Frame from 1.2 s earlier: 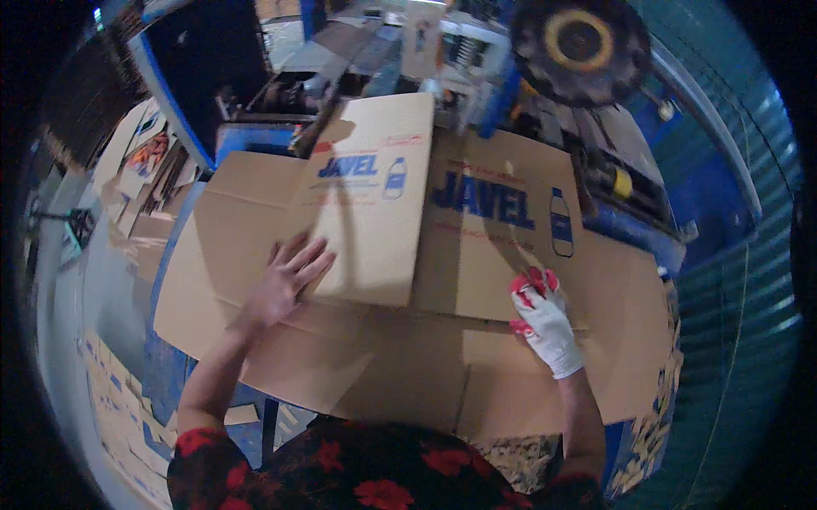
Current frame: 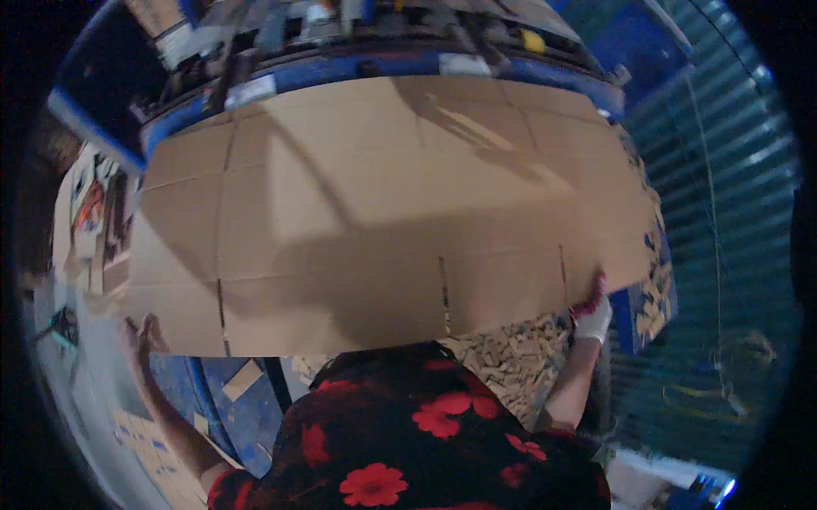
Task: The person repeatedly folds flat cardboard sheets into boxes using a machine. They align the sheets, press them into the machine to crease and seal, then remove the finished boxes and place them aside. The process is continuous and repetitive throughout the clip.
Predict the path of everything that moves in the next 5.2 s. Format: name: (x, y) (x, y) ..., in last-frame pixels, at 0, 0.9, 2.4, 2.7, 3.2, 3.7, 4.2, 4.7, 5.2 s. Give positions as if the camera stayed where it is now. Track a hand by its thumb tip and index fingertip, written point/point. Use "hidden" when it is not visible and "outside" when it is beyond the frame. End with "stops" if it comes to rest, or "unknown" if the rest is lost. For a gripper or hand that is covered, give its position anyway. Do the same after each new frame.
JAVEL printed cardboard box blank: (389, 210) (350, 190) (360, 154) (346, 82) (279, 21) hidden hidden hidden hidden
JAVEL printed cardboard box blank: hidden (161, 248) (161, 248) (161, 248) (305, 221) (386, 232) (417, 244) (360, 232) (354, 188)
left hand: (146, 318)/(133, 318) (280, 308)/(296, 276) (279, 270)/(287, 238) (292, 174)/(297, 136) (180, 258)/(165, 252) (165, 342)/(155, 343) (158, 397)/(137, 356) (296, 340)/(314, 306) (285, 287)/(284, 249)
right hand: (599, 276)/(603, 270) (531, 267)/(527, 257) (506, 219)/(491, 202) (495, 133)/(472, 115) (537, 167)/(538, 138) (576, 273)/(596, 256) (588, 295)/(598, 282) (531, 282)/(528, 273) (529, 245)/(514, 227)

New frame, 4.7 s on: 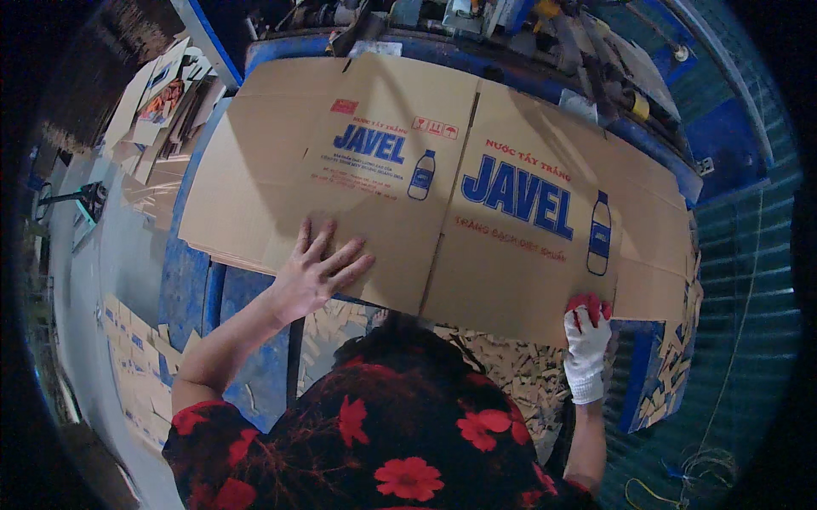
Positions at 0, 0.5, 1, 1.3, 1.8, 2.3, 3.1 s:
JAVEL printed cardboard box blank: (449, 198) (461, 154) (471, 50) outside hidden hidden hidden
plain brown cardboard box blank: (236, 172) (236, 172) (236, 172) (236, 172) (405, 195) (435, 203) (243, 277)
left hand: (335, 282)/(369, 255) (349, 225)/(366, 189) (392, 101)/(409, 73) (346, 99)/(347, 79) (203, 216)/(187, 227) (186, 222)/(179, 220) (219, 256)/(224, 232)
right hand: (569, 318)/(570, 309) (583, 280)/(577, 256) (584, 148)/(572, 124) (598, 139)/(598, 111) (625, 297)/(645, 281) (645, 355)/(646, 339) (666, 287)/(687, 238)

